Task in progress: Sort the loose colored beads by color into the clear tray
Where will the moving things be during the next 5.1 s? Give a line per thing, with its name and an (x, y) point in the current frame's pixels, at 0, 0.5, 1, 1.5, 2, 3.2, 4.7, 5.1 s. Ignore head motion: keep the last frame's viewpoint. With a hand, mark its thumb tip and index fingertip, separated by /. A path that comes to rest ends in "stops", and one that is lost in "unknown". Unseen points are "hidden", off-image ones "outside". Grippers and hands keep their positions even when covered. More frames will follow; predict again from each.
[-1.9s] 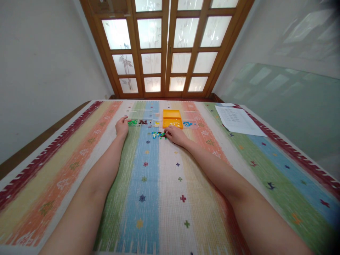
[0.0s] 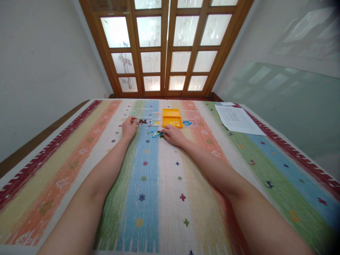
blue bead: hidden hidden (161, 133) (177, 123) (186, 121) hidden hidden hidden
left hand: (136, 120)/(137, 119) (128, 121)/(129, 116) (135, 121)/(137, 118) (152, 130)/(154, 130) (152, 132)/(153, 133) (156, 133)/(157, 133) (141, 122)/(144, 120) (145, 123)/(146, 118)
right hand: (163, 134)/(161, 134) (162, 135)/(161, 136) (163, 133)/(162, 135) (174, 123)/(174, 124) (189, 120)/(187, 121) (186, 122)/(183, 122) (179, 124)/(175, 124) (178, 125)/(175, 124)

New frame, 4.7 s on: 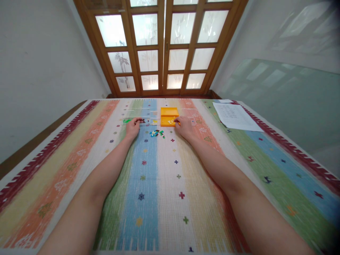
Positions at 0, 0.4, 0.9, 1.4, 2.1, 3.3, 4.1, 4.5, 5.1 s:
dark brown bead: hidden hidden hidden hidden (160, 133) (137, 121) hidden hidden hidden
dark brown bead: hidden hidden hidden hidden hidden hidden (161, 133) (140, 121) hidden
left hand: (139, 121)/(142, 119) (143, 122)/(145, 117) (155, 131)/(159, 129) (162, 138)/(164, 138) (159, 135)/(161, 134) (139, 122)/(141, 121) (159, 133)/(160, 134) (142, 121)/(144, 120) (143, 122)/(145, 120)
right hand: (177, 123)/(174, 123) (177, 123)/(173, 123) (171, 126)/(169, 126) (172, 125)/(169, 125) (172, 125)/(169, 126) (162, 134)/(162, 136) (166, 129)/(165, 130) stops

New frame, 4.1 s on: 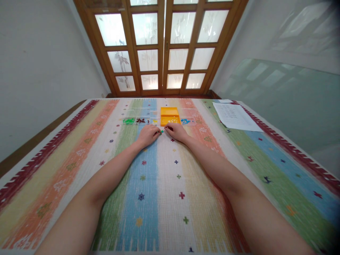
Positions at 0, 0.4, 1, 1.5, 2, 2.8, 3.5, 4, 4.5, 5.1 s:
dark brown bead: (160, 132) (139, 121) hidden hidden hidden hidden hidden hidden hidden hidden
dark brown bead: hidden hidden hidden hidden hidden hidden (158, 134) (153, 128) (140, 121) hidden
left hand: (159, 133)/(160, 134) (142, 121)/(144, 120) (143, 122)/(145, 120) (156, 136)/(158, 136) (156, 136)/(158, 137) (156, 136)/(159, 135) (157, 136)/(159, 137) (153, 130)/(155, 129) (142, 122)/(143, 120) (143, 124)/(146, 121)

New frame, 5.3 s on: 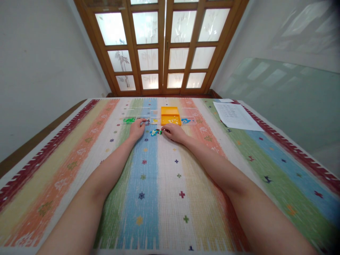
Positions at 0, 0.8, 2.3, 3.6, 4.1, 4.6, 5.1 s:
green bead: hidden hidden hidden (158, 133) (152, 127) (126, 118) hidden
left hand: (144, 124)/(147, 121) (146, 125)/(150, 124) (158, 136)/(159, 136) (156, 135)/(159, 135) (153, 129)/(153, 128) (127, 118)/(128, 117) (123, 119)/(125, 115)
right hand: (164, 132)/(161, 132) (158, 138)/(155, 138) (173, 123)/(172, 125) (166, 129)/(165, 130) stops

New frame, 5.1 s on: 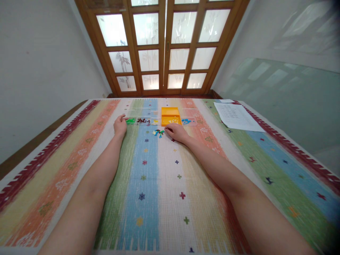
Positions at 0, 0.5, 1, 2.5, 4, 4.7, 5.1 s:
left hand: (124, 120)/(125, 116) (150, 130)/(152, 129) (153, 135)/(156, 132) (154, 135)/(154, 135) (154, 135)/(156, 134) stops
right hand: (166, 130)/(165, 131) (163, 133)/(161, 132) (159, 138)/(156, 136) (160, 140)/(159, 140) stops

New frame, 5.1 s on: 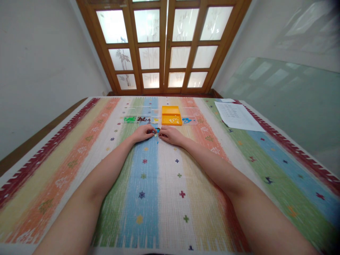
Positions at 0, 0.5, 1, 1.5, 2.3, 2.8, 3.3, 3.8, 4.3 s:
white bead: (159, 135) (175, 120) (173, 120) hidden hidden hidden hidden hidden hidden
white bead: hidden hidden hidden hidden hidden hidden (161, 138) (164, 135) (174, 121)
left hand: (154, 135)/(157, 134) (154, 134)/(156, 134) (152, 132)/(155, 132) (152, 131)/(155, 132) (155, 135)/(154, 136) (161, 140)/(159, 140) (155, 131)/(159, 129) (155, 132)/(158, 132) (157, 135)/(159, 133)
right hand: (160, 137)/(159, 138) (175, 120)/(174, 121) (175, 121)/(172, 121) (159, 135)/(156, 135) (163, 131)/(162, 132) (178, 119)/(175, 118) (162, 140)/(164, 139) (165, 136)/(164, 136) (175, 123)/(174, 124)

